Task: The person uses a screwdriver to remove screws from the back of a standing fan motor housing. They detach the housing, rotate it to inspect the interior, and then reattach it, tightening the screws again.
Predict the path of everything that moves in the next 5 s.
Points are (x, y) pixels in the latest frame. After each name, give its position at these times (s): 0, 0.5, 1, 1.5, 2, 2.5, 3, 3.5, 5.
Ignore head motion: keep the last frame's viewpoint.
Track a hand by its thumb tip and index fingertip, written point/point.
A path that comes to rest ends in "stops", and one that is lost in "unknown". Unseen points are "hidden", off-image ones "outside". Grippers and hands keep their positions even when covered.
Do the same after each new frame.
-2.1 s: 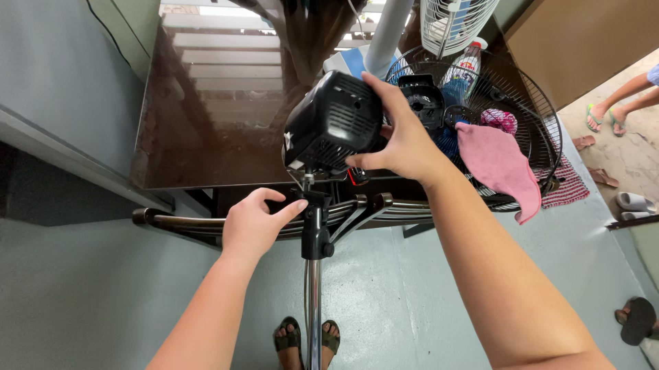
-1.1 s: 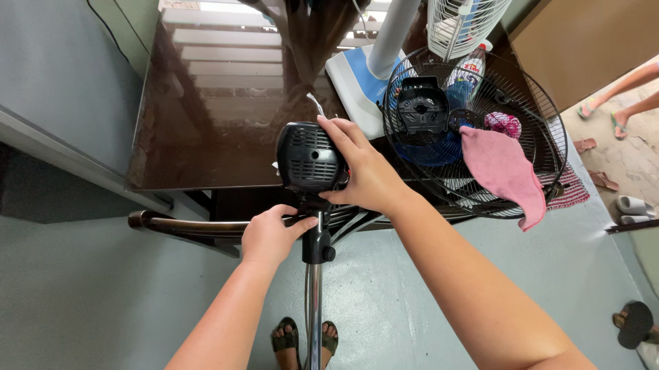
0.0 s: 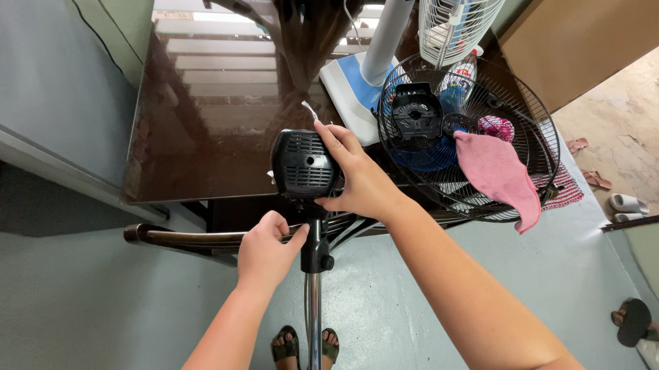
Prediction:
black vented fan motor housing: (306, 163) (315, 170) (316, 175) (318, 179) (318, 179) (318, 179) (311, 164) stops
small metal screw: hidden hidden hidden (308, 139) (342, 149) (340, 159) (338, 170) (336, 180) hidden
left hand: (308, 228)/(282, 238) (240, 91)/(313, 103) (250, 92)/(313, 86) (269, 101)/(276, 71) (273, 103)/(274, 73) (257, 96)/(284, 77) (313, 197)/(314, 107) (303, 205)/(305, 128) (303, 207)/(308, 133)
right hand: (323, 208)/(316, 122) (325, 209)/(318, 121) (324, 210)/(318, 123) (316, 153)/(316, 135) (345, 132)/(345, 127) (339, 171)/(340, 168) (333, 177)/(337, 173) (337, 178)/(337, 173) (337, 206)/(340, 171)

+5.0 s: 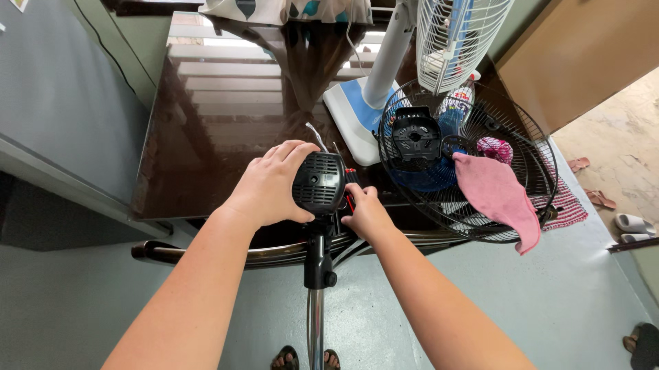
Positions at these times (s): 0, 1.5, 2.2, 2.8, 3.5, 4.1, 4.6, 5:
red and black multi-bit screwdriver: (351, 191) (399, 199) (359, 219) (357, 154) (346, 176) (353, 172) (350, 174) (358, 180)
right hand: (341, 222)/(344, 187) (411, 206)/(423, 189) (361, 254)/(362, 208) (325, 184)/(318, 148) (344, 196)/(339, 172) (331, 192)/(332, 159) (339, 192)/(336, 137) (359, 213)/(338, 182)

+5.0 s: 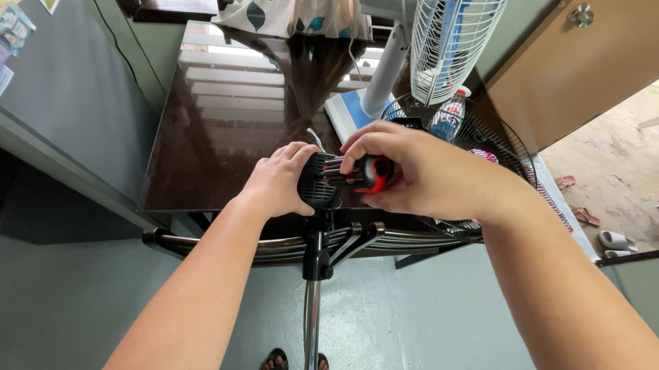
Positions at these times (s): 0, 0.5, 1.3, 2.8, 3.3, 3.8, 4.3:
red and black multi-bit screwdriver: (362, 172) (356, 157) (341, 153) (353, 149) (351, 145) (342, 169) (349, 149)
right hand: (362, 202)/(345, 173) (341, 167)/(345, 143) (337, 169)/(339, 144) (345, 159)/(337, 140) (331, 160)/(347, 124) (347, 143)/(336, 148) (347, 169)/(389, 156)

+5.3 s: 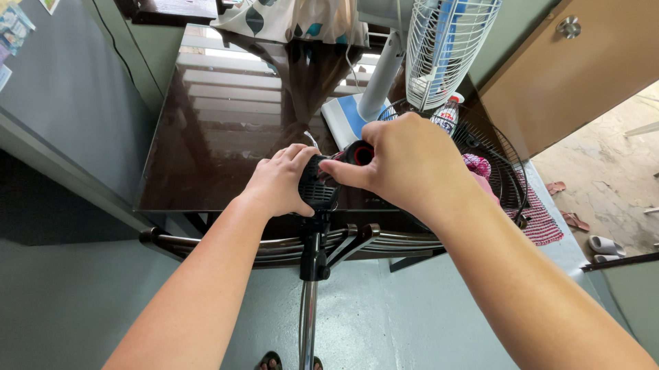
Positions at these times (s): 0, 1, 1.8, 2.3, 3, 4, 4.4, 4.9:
black vented fan motor housing: (318, 186) (317, 185) (316, 194) (318, 204) (312, 199) (323, 207) (307, 203) (310, 205)
red and black multi-bit screwdriver: (352, 156) (341, 158) (329, 153) (318, 149) (334, 146) (333, 155) (332, 156) (327, 159)
left hand: (307, 217)/(315, 151) (308, 215)/(314, 149) (332, 170)/(328, 136) (352, 172)/(327, 132) (354, 176)/(348, 146) (354, 178)/(350, 152) (352, 180)/(352, 152) (352, 182)/(343, 146)
right hand: (329, 172)/(378, 161) (331, 175)/(360, 145) (305, 180)/(303, 111) (296, 181)/(325, 133) (330, 176)/(341, 129) (322, 175)/(349, 140) (344, 167)/(313, 135) (346, 171)/(292, 142)

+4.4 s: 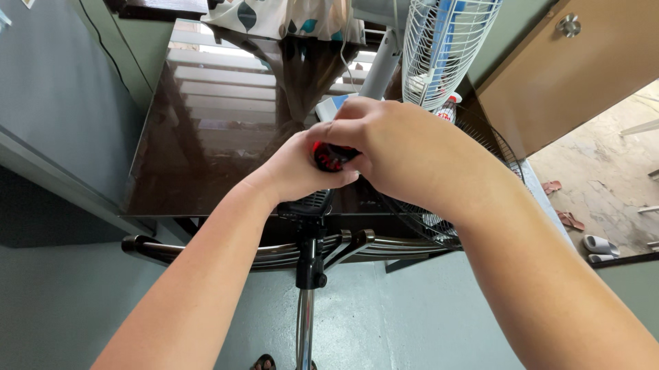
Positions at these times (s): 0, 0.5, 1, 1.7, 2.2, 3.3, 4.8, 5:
black vented fan motor housing: (307, 202) (310, 204) (321, 205) hidden hidden (329, 196) (323, 177) (323, 176)
red and black multi-bit screwdriver: (333, 155) (328, 159) (328, 145) (334, 144) (350, 145) (328, 149) (389, 158) (408, 159)
left hand: (353, 179)/(353, 150) (353, 181)/(344, 145) (353, 169)/(341, 144) (365, 163)/(353, 142) (370, 163)/(359, 136) (355, 174)/(344, 143) (342, 211)/(294, 141) (343, 211)/(292, 138)
right hand: (346, 167)/(314, 133) (349, 172)/(294, 141) (319, 176)/(340, 128) (321, 171)/(331, 128) (336, 152)/(340, 107) (320, 176)/(335, 129) (403, 176)/(379, 145) (417, 176)/(400, 139)

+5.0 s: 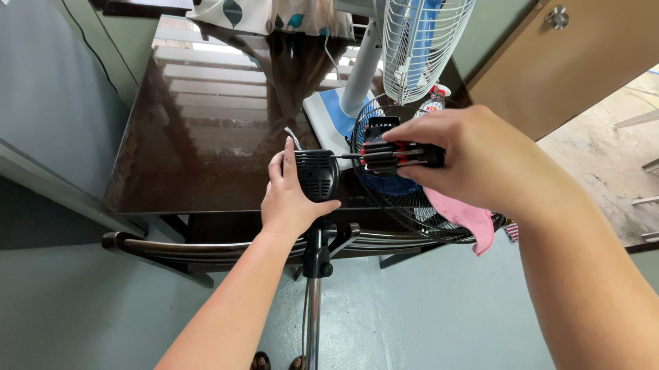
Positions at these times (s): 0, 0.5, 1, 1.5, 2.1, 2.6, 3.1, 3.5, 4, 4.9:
black vented fan motor housing: (315, 176) (315, 176) (314, 182) (315, 188) (319, 181) (319, 179) (317, 179) (315, 180) (314, 176) (301, 183)
black standing fan with chrome pole: (315, 254) (315, 254) (315, 254) (315, 254) (315, 254) (315, 254) (315, 254) (315, 254) (315, 254) (296, 244)
red and black multi-bit screwdriver: (396, 156) (396, 167) (327, 166) (311, 172) (313, 163) (314, 156) (319, 159) (310, 168) (333, 167) (364, 179)
left hand: (336, 210)/(283, 138) (332, 208)/(286, 141) (332, 209)/(291, 140) (332, 208)/(290, 147) (333, 207)/(291, 148) (333, 207)/(294, 139) (333, 207)/(294, 140) (334, 206)/(293, 139) (332, 205)/(288, 139) (314, 241)/(311, 255)
right hand: (406, 173)/(388, 137) (400, 185)/(389, 149) (334, 172)/(326, 160) (325, 176)/(302, 153) (327, 159)/(310, 157) (323, 163)/(318, 146) (325, 163)/(342, 150) (314, 171)/(329, 158) (340, 179)/(339, 163) (369, 191)/(363, 164)

